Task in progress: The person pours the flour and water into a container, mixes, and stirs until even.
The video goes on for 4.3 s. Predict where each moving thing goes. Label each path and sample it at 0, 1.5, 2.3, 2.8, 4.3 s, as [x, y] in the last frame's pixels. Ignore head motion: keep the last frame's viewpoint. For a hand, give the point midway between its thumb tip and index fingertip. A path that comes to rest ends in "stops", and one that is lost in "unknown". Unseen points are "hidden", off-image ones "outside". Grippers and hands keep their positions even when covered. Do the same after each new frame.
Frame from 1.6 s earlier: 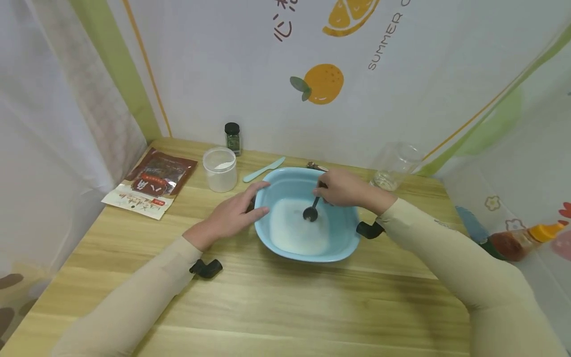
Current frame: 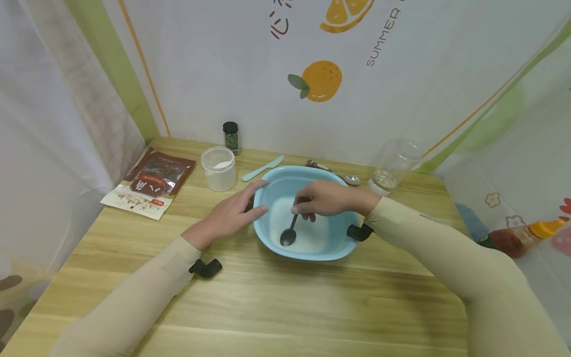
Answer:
dark brown measuring spoon: [293, 225] [324, 202] [319, 188] [332, 187] [382, 210]
right hand: [296, 213] [322, 196] [324, 189] [345, 189] [389, 213]

